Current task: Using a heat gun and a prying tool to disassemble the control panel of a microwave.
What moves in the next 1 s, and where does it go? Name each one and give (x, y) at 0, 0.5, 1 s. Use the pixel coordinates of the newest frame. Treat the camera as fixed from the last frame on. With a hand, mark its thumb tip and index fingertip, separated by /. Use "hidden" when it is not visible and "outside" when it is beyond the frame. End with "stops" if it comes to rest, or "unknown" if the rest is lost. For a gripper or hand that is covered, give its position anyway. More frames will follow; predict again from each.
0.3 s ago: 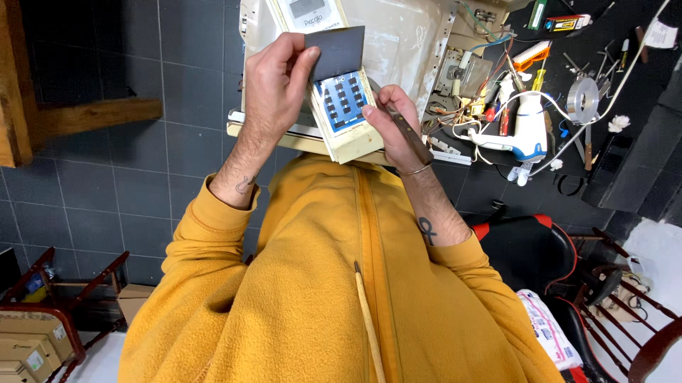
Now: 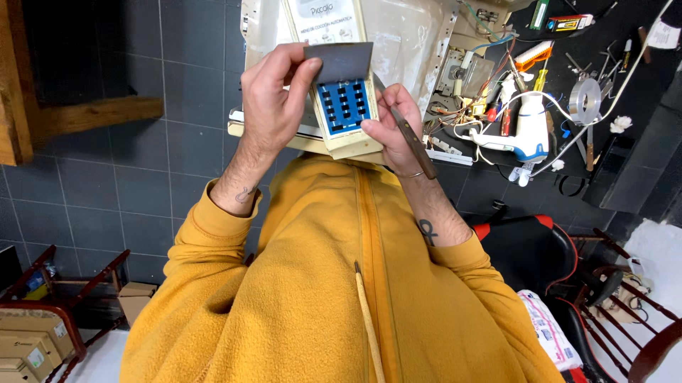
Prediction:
cream microwave control panel: (343, 105) (353, 126) (353, 124)
dark keypad overlay sheet: (340, 62) (350, 78) (347, 66)
wooden-handled knife: (409, 134) (428, 161) (429, 161)
left hand: (315, 60)/(309, 64) (318, 75)/(312, 73) (317, 64)/(311, 68)
right hand: (362, 122)/(387, 106) (374, 151)/(402, 125) (379, 144)/(405, 124)

